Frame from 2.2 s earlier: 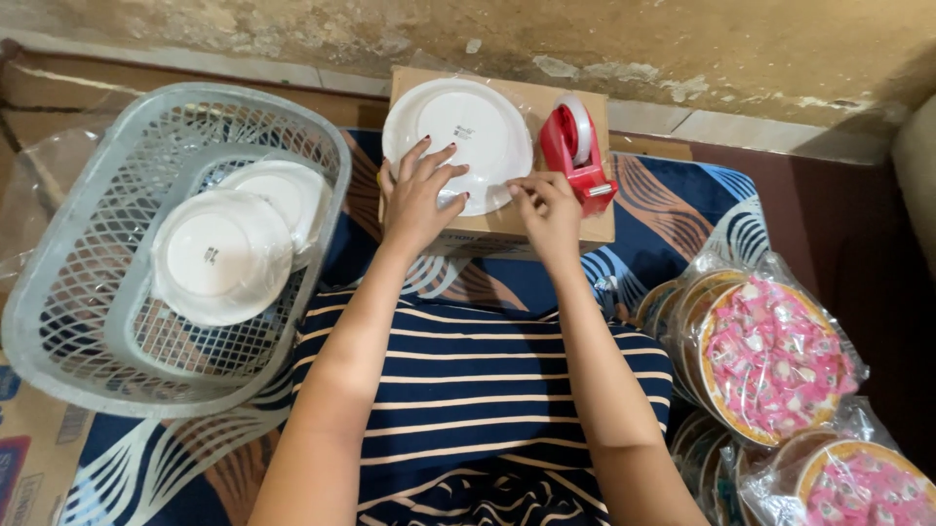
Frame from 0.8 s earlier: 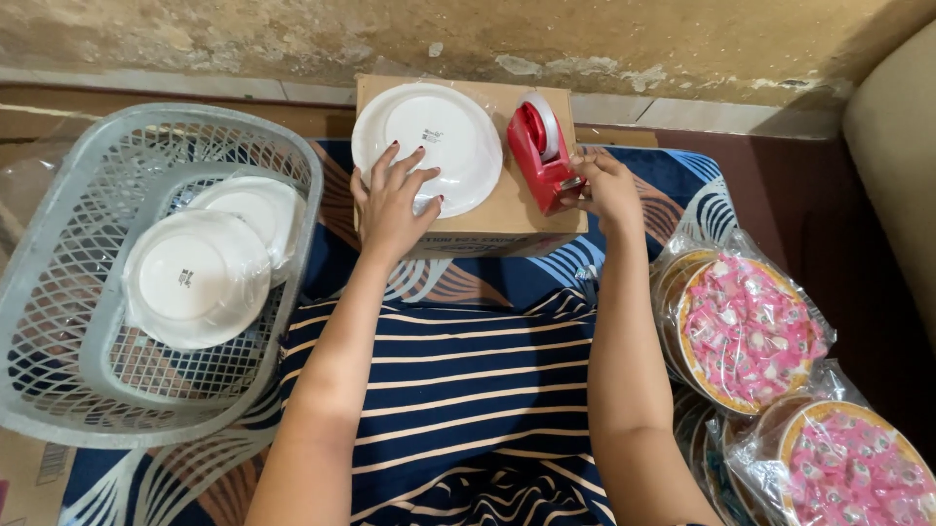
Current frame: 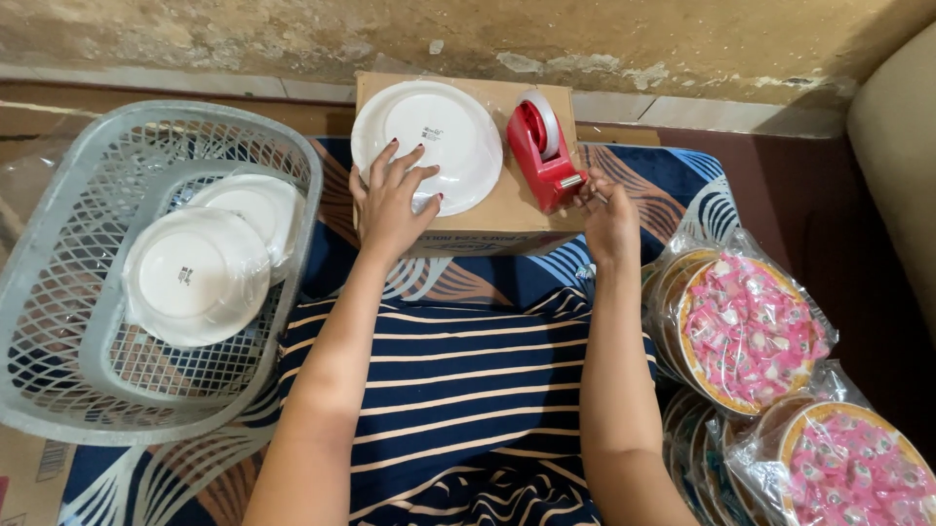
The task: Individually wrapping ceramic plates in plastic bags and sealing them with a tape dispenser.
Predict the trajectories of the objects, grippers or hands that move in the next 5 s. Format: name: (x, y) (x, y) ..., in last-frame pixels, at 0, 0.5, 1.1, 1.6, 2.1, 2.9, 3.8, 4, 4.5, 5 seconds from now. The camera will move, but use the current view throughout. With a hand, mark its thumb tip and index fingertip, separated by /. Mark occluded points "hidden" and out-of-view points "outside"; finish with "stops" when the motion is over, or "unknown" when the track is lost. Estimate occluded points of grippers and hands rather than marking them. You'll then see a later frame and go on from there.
strip of clear tape: (578, 193) (577, 196) (576, 200) (577, 200) (588, 197) (465, 197) (469, 190) (467, 192) (465, 188) (460, 187)
right hand: (595, 180)/(590, 169) (584, 201)/(581, 203) (582, 198)/(579, 202) (581, 198)/(577, 201) (591, 201)/(591, 205) (473, 223)/(450, 206) (476, 213)/(464, 192) (454, 214)/(468, 187) (437, 214)/(471, 183) (448, 191)/(461, 188)

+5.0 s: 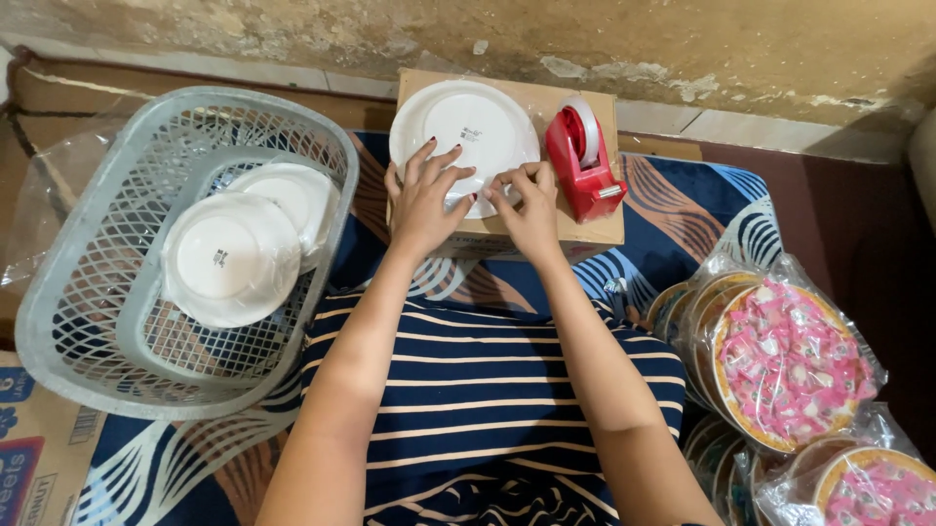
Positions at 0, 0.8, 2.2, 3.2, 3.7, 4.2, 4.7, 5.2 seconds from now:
strip of clear tape: hidden hidden hidden (599, 170) (611, 184) (615, 196) (616, 204) (613, 213)
right hand: (483, 193)/(496, 191) (484, 188)/(504, 186) (504, 187)/(512, 188) (611, 171)/(611, 183) (617, 166)/(615, 172) (636, 183)/(637, 191) (632, 211)/(629, 219) (615, 216)/(613, 217)

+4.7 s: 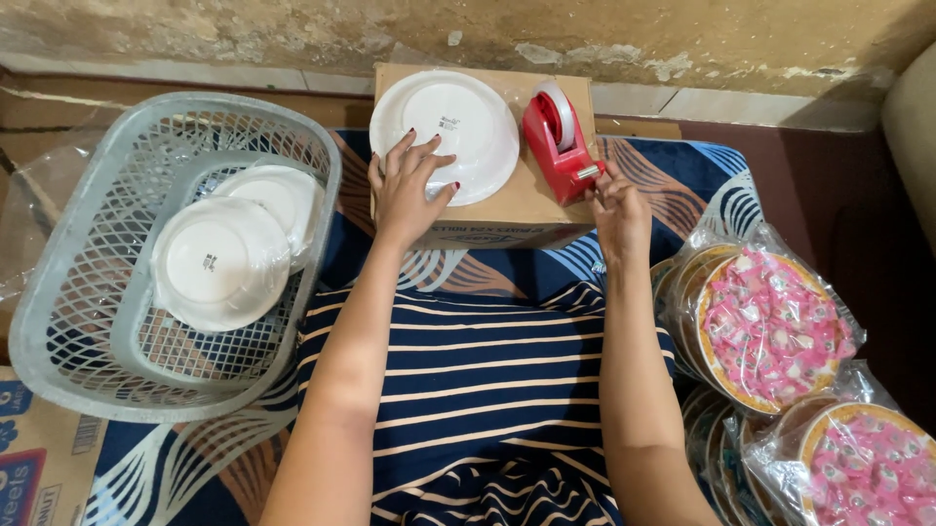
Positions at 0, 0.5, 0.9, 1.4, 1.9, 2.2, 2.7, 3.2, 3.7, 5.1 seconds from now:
strip of clear tape: (597, 184) (595, 193) (595, 193) (596, 190) (597, 191) (599, 190) (608, 192) (491, 197) (476, 184) (475, 183)
left hand: (454, 186)/(453, 165) (453, 187)/(453, 166) (453, 190)/(452, 167) (455, 183)/(453, 163) (474, 179)/(469, 157) (455, 180)/(460, 151) (453, 175)/(458, 159) (465, 182)/(467, 164) (466, 185)/(469, 167) (462, 160)/(465, 159)
right hand: (613, 190)/(611, 198) (597, 196)/(595, 197) (597, 196)/(596, 194) (604, 194)/(601, 196) (606, 197)/(601, 200) (607, 194)/(604, 197) (605, 200)/(605, 206) (498, 220)/(486, 204) (468, 200)/(470, 186) (467, 196)/(476, 180)

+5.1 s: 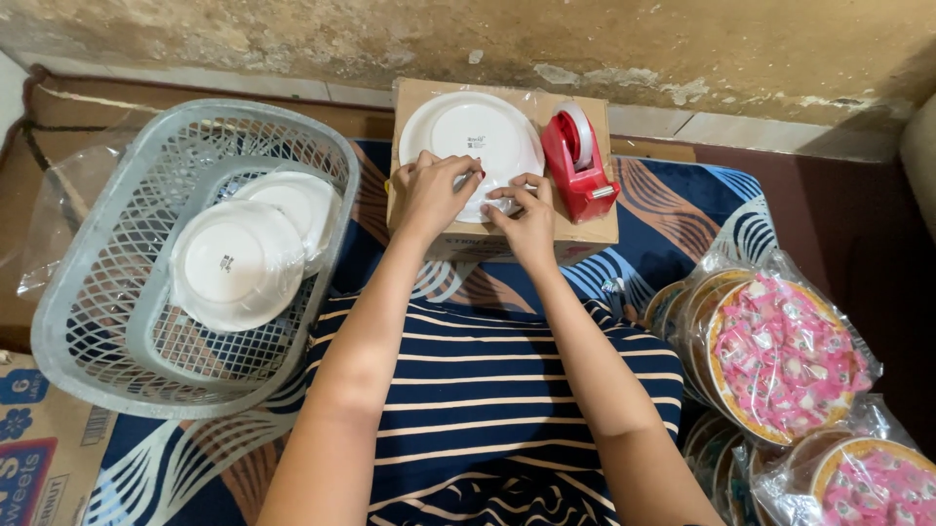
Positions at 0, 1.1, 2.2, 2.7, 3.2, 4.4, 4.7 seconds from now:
left hand: (478, 174)/(481, 173) (474, 179)/(480, 177) (409, 177)/(426, 149) (423, 209)/(441, 173) (472, 231)/(481, 202) (501, 219)/(494, 196) (494, 215)/(487, 212)
right hand: (482, 209)/(492, 194) (485, 184)/(501, 190) (485, 177)/(492, 182) (483, 233)/(482, 190) (516, 212)/(524, 196) (519, 221)/(503, 203) (515, 217)/(500, 203)

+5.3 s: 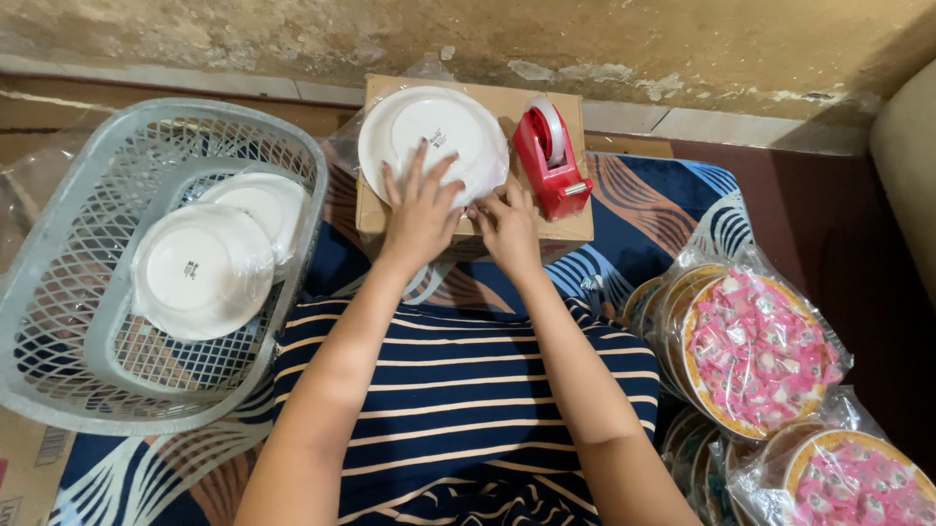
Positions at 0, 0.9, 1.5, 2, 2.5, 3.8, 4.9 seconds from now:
strip of clear tape: hidden hidden hidden (570, 172) (581, 190) (582, 209) (581, 211)
right hand: (472, 214)/(476, 208) (466, 211)/(491, 195) (514, 208)/(516, 205) (577, 171)/(579, 182) (593, 166)/(588, 174) (584, 208)/(581, 215) (592, 210)/(584, 214)

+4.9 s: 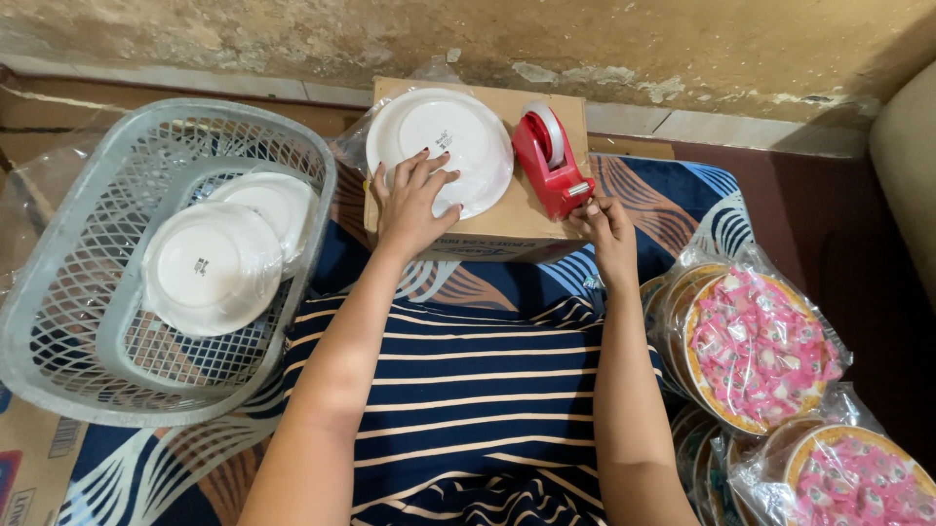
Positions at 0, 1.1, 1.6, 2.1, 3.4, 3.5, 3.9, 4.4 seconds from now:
strip of clear tape: (584, 207) (574, 217) (477, 202) (475, 201) (474, 200) (474, 201) (476, 199) (479, 189)
right hand: (594, 206)/(586, 210) (589, 224)/(579, 233) (492, 224)/(468, 208) (490, 218)/(469, 203) (463, 226)/(465, 197) (463, 219)/(468, 206) (464, 223)/(473, 203) (476, 192)/(478, 189)

